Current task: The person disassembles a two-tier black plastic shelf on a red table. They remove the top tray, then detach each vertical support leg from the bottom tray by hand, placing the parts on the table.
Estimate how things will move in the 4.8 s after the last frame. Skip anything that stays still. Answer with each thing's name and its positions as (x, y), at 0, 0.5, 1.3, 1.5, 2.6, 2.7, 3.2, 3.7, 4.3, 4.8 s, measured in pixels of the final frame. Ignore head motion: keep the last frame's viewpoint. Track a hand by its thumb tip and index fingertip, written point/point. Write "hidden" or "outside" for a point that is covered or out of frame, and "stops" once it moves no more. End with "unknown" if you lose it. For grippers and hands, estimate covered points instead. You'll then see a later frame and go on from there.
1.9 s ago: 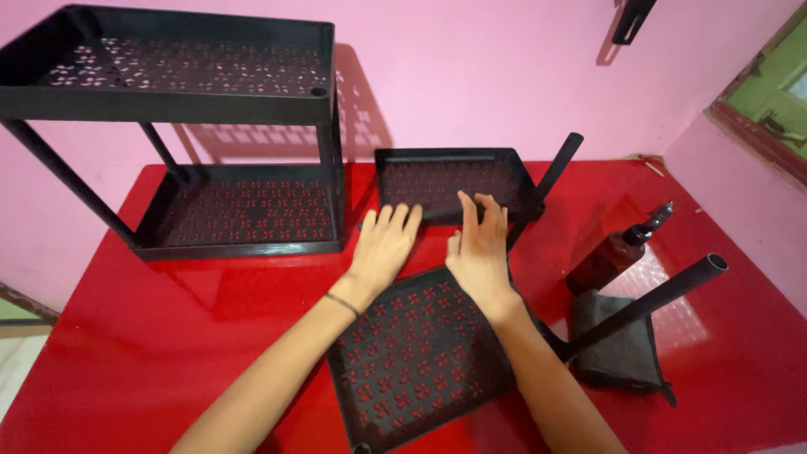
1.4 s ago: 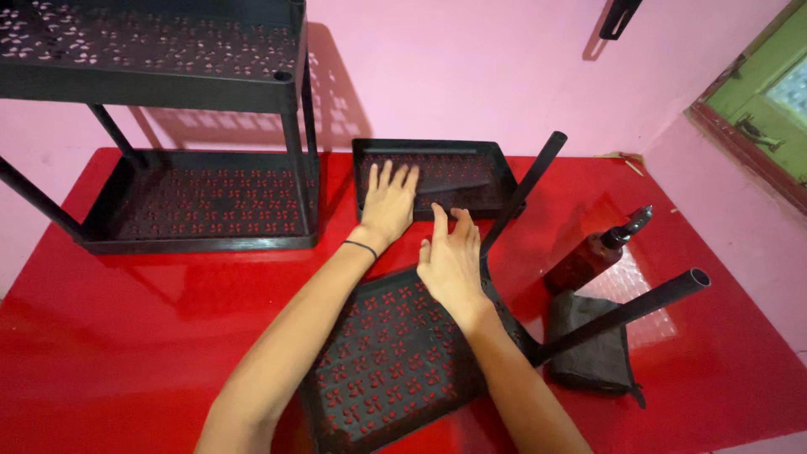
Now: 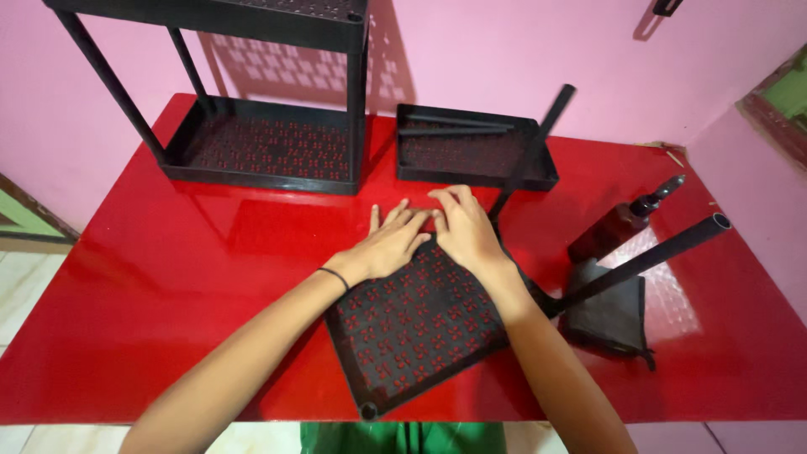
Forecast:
black perforated tray with upright legs: (416, 322) (410, 347) (412, 339) (417, 334) (417, 330) (415, 329) (417, 329) (417, 330) (429, 336) (424, 329)
black plastic support leg: (532, 150) (544, 188) (497, 162) (498, 154) (494, 165) (492, 164) (497, 155) stops
left hand: (426, 241)/(429, 213) (355, 310)/(371, 249) (464, 292)/(443, 238) (464, 292)/(441, 236) (389, 256)/(391, 230) (388, 257)/(389, 229) (432, 259)/(423, 227) (433, 260)/(423, 227) (447, 292)/(444, 254) (466, 268)/(453, 227)
right hand: (438, 211)/(433, 194) (503, 232)/(539, 206) (466, 203)/(464, 188) (467, 199)/(466, 185) stops

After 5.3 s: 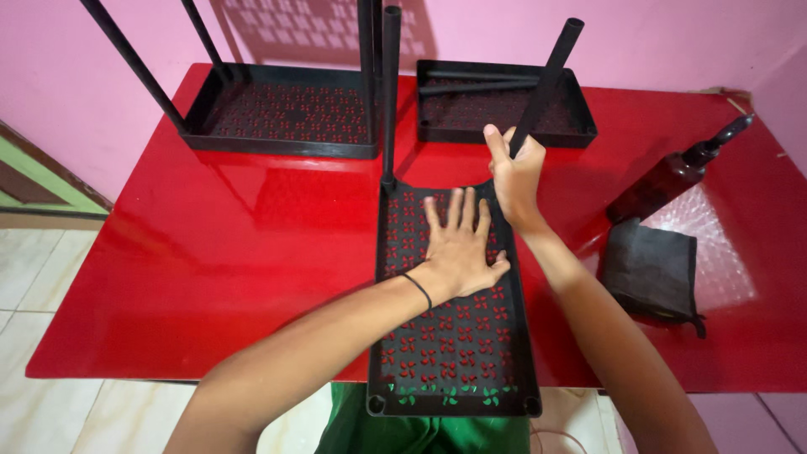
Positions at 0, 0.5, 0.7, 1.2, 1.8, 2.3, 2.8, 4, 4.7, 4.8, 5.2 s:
left hand: (502, 259)/(481, 201) (507, 255)/(485, 198) (500, 252)/(484, 206) (505, 258)/(491, 204) (508, 258)/(487, 198) (506, 258)/(489, 200) (509, 263)/(489, 199) (513, 259)/(497, 196) stops
right hand: (491, 132)/(505, 160) (495, 129)/(506, 163) (492, 131)/(511, 163) (492, 132)/(508, 162) (494, 133)/(508, 164) (494, 133)/(506, 163) (496, 134)/(514, 157) (507, 125)/(512, 159) (505, 132)/(511, 161) (513, 127)/(509, 149) (500, 122)/(510, 160)

